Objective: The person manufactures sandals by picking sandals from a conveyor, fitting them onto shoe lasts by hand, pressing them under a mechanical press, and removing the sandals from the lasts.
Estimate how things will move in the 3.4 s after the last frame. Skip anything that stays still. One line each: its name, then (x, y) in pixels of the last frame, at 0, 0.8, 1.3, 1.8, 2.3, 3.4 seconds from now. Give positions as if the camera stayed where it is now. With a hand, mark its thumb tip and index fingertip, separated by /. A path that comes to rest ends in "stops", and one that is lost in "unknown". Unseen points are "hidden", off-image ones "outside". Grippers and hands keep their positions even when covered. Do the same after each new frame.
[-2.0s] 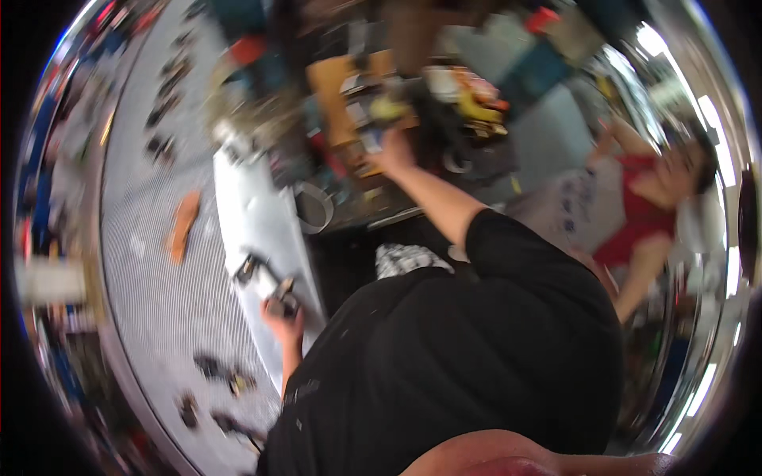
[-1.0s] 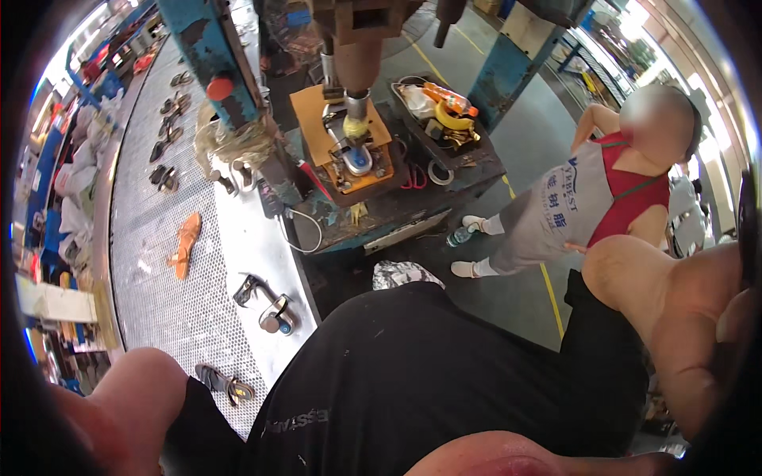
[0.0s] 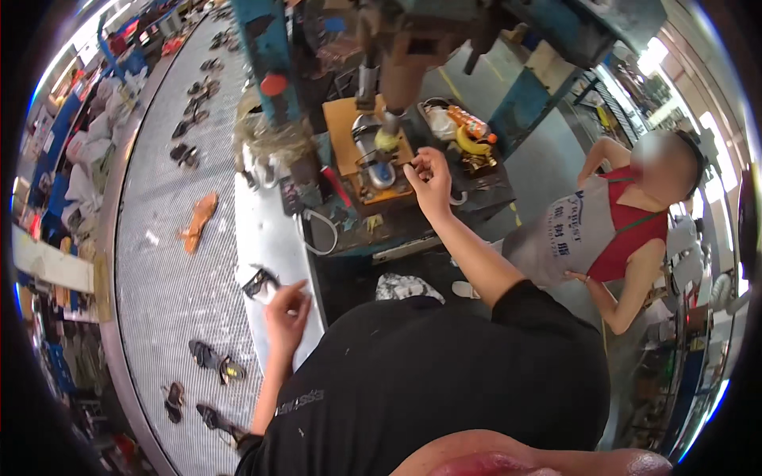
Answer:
white shoe last with blue heel: (374, 156) (369, 148) (378, 150) (306, 248) (338, 244) (375, 150)
black strappy sandal: (370, 146) (368, 139) (375, 141) (290, 236) (190, 196) (190, 196)
black strappy sandal: (217, 361) (217, 361) (207, 327) (288, 287) (320, 232) (194, 216)
left hand: (305, 301)/(302, 286) (266, 383)/(247, 390) (223, 336)/(214, 343) (278, 290)/(289, 281) (350, 265)/(345, 250) (260, 413)/(247, 426)
right hand: (407, 168)/(419, 155) (377, 177)/(397, 158) (372, 180)/(388, 162) (311, 278)/(315, 248) (363, 285)/(362, 251) (381, 217)/(391, 192)

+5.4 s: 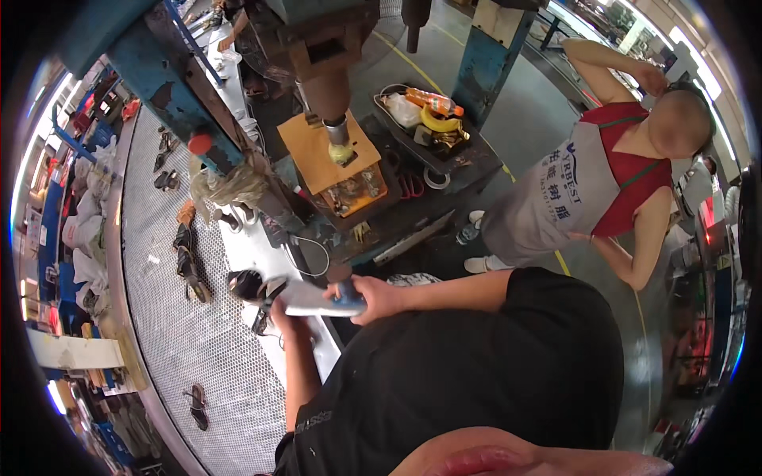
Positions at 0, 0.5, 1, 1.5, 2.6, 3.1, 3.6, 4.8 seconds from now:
white shoe last with blue heel: (319, 299) (344, 170) (336, 161) (336, 161) (336, 161) (336, 161) (348, 198) (288, 318)
white shoe last with blue heel: (280, 327) (280, 327) (280, 327) (273, 330) (288, 322) (403, 226) (405, 194) (349, 160)
black strappy sandal: (273, 324) (273, 324) (273, 324) (270, 324) (185, 270) stops
black strappy sandal: (256, 289) (338, 162) (331, 153) (331, 153) (331, 153) (331, 153) (347, 189) (280, 315)
black strappy sandal: (198, 406) (198, 406) (198, 406) (197, 394) (225, 335) (384, 216) (391, 183) (345, 151)
left hand: (281, 299)/(293, 286) (349, 309)/(342, 294) (262, 347)/(251, 341) (207, 383)/(209, 381) (239, 322)/(244, 308) (371, 236)/(349, 218) (334, 260)/(323, 236) (318, 322)/(284, 324)
right hand: (357, 322)/(333, 294) (358, 209)/(363, 179) (362, 231)/(365, 205) (324, 355)/(301, 326) (345, 323)/(324, 303) (423, 269)/(432, 241) (385, 251)/(398, 226) (357, 194)/(368, 169)

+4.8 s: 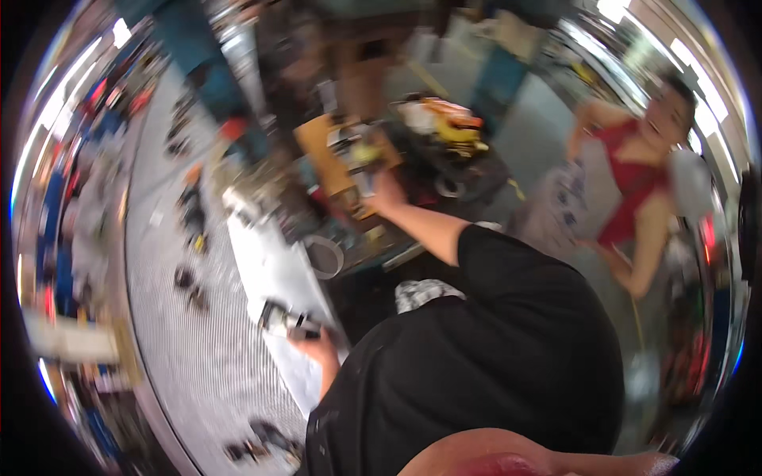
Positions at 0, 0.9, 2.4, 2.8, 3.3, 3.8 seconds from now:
white shoe last with blue heel: (360, 167) (385, 145) (310, 272) (332, 309) (363, 185) (355, 163)
black strappy sandal: (285, 320) (212, 310) stops
black strappy sandal: (355, 157) (376, 140) (291, 257) (215, 272) stops
black strappy sandal: (244, 451) (226, 446) (309, 343) (241, 314) (354, 176) (346, 156)
black strappy sandal: (274, 437) (274, 437) (274, 437) (274, 437) (274, 437) (248, 402)
left hand: (322, 329)/(287, 329) (255, 449)/(251, 465) (313, 338)/(316, 316) (261, 308)/(268, 298) (358, 308)/(344, 293) (286, 416)/(272, 409)
right hand: (366, 201)/(377, 176) (375, 169)/(396, 147) (331, 299)/(328, 269) (373, 319)/(351, 295) (373, 220)/(379, 189) (362, 197)/(376, 168)

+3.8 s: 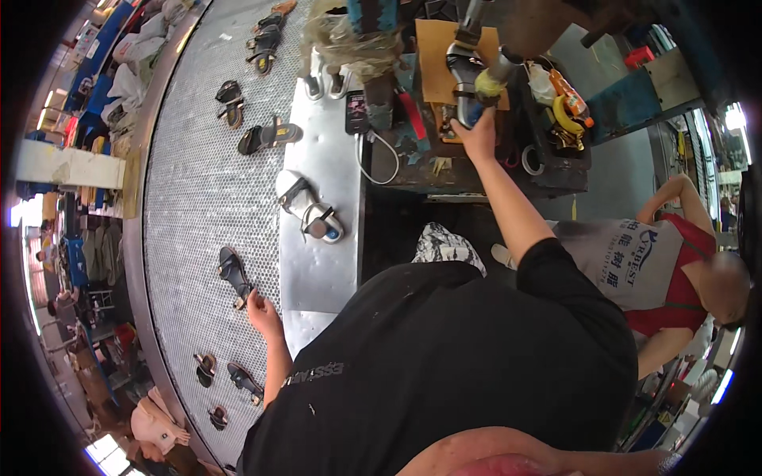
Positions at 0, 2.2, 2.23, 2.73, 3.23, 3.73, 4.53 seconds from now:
white shoe last with blue heel: (310, 206) (506, 204) (511, 204) (482, 129) (477, 87) (439, 113) (359, 174)
white shoe last with blue heel: (467, 88) (460, 88) (460, 88) (429, 141) (311, 211) stops
black strappy sandal: (466, 77) (458, 76) (458, 76) (431, 130) (306, 204) (305, 198) (305, 198)
black strappy sandal: (236, 276) (502, 193) (508, 192) (479, 119) (473, 77) (432, 103) (366, 149)
black strappy sandal: (245, 382) (245, 382) (245, 382) (245, 382) (245, 382) (245, 382) (303, 243)
left hand: (266, 301)/(256, 290) (454, 160)/(441, 138) (456, 139)/(440, 110) (425, 194)/(424, 163) (345, 241)/(320, 223) (280, 373)/(275, 388) (336, 243)/(351, 232)
right hand: (454, 123)/(481, 105) (492, 236)/(513, 219) (499, 236)/(521, 220) (474, 166)/(490, 144) (473, 104)/(497, 94) (470, 95)/(504, 89) (369, 208)/(381, 180)

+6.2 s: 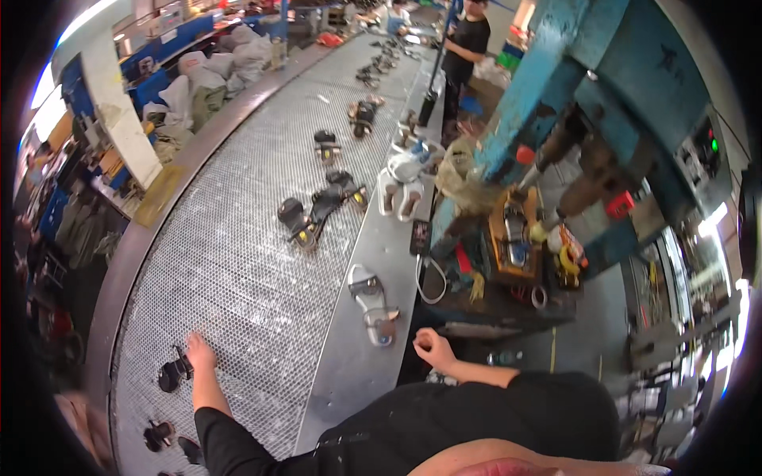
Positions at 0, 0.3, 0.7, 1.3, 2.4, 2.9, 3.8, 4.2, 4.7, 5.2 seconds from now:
white shoe last with blue heel: (516, 233) (516, 233) (516, 233) (516, 233) (429, 315) (359, 332) stops
white shoe last with blue heel: (371, 306) (379, 301) (392, 302) (471, 311) (517, 249) (524, 235) (514, 242) (480, 294) (401, 339) (460, 324)
black strappy sandal: (369, 297) (376, 293) (385, 295) (289, 219) stops
black strappy sandal: (514, 225) (514, 225) (514, 225) (514, 225) (432, 305) (358, 324) stops
black strappy sandal: (175, 370) (188, 352) (284, 358) (450, 282) (516, 239) (521, 231) (513, 233) (475, 284) (274, 275) (274, 275)
black strappy sandal: (158, 434) (158, 434) (158, 434) (158, 434) (158, 434) (158, 434) (158, 400) (172, 357) (242, 375) (257, 347)
left hand: (208, 353)/(195, 334) (203, 338)/(193, 318) (319, 367)/(311, 349) (438, 306)/(438, 297) (419, 358)/(410, 333) (375, 364)/(356, 345) (168, 388)/(170, 405) (195, 369)/(181, 363) (254, 387)/(241, 388) (266, 362)/(245, 354)
right hand: (415, 350)/(419, 335) (380, 343)/(393, 313) (389, 330)/(398, 306) (460, 361)/(460, 328) (497, 279)/(515, 259) (512, 245)/(527, 239) (503, 265)/(531, 259) (477, 322)/(502, 301) (427, 357)/(416, 328) (472, 346)/(471, 321)

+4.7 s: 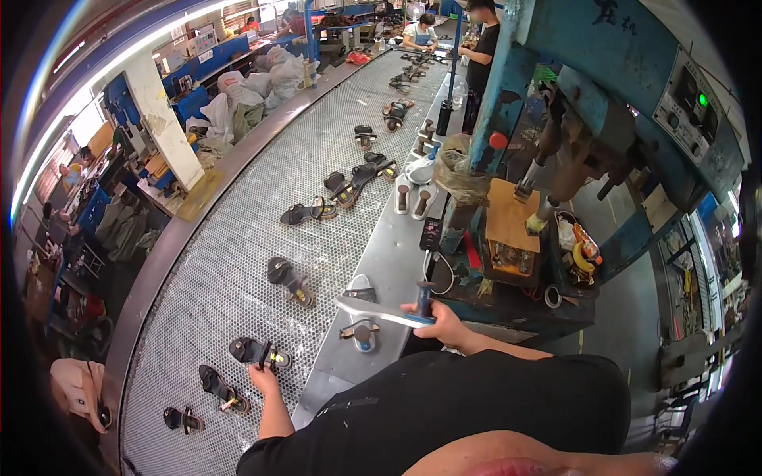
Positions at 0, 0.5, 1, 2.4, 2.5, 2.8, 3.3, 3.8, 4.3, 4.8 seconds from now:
white shoe last with blue heel: (362, 319) (362, 319) (362, 319) (360, 312) (357, 312) (371, 300) (422, 303) (553, 312) (520, 245) (524, 225)
white shoe last with blue heel: (387, 311) (444, 301) (471, 290) (514, 227) (514, 227) (514, 227) (514, 227) (518, 233) (477, 272) (368, 308)
black strappy sandal: (361, 302) (361, 302) (361, 302) (362, 306) (359, 307) (369, 297) (347, 238) stops
black strappy sandal: (258, 353) (274, 326) (418, 251) (514, 219) (514, 219) (514, 219) (514, 219) (516, 226) (478, 266) (367, 300)
black strappy sandal: (221, 388) (221, 388) (221, 388) (224, 373) (225, 359) (281, 354) (342, 263) (549, 306) (519, 237) (520, 219)
left hand: (269, 367)/(257, 367) (281, 343)/(264, 334) (429, 267)/(438, 265) (252, 376)/(234, 392) (241, 372)/(228, 374) (307, 362)/(311, 356) (357, 270)/(370, 269) (510, 274)/(504, 240) (459, 313)/(465, 286) (381, 342)/(365, 321)
right hand: (416, 334)/(409, 308) (462, 329)/(463, 305) (475, 327)/(481, 300) (368, 363)/(368, 330) (360, 357)/(361, 326) (380, 331)/(387, 302) (449, 340)/(445, 315) (533, 342)/(551, 323) (508, 275)/(521, 259) (512, 242)/(531, 233)

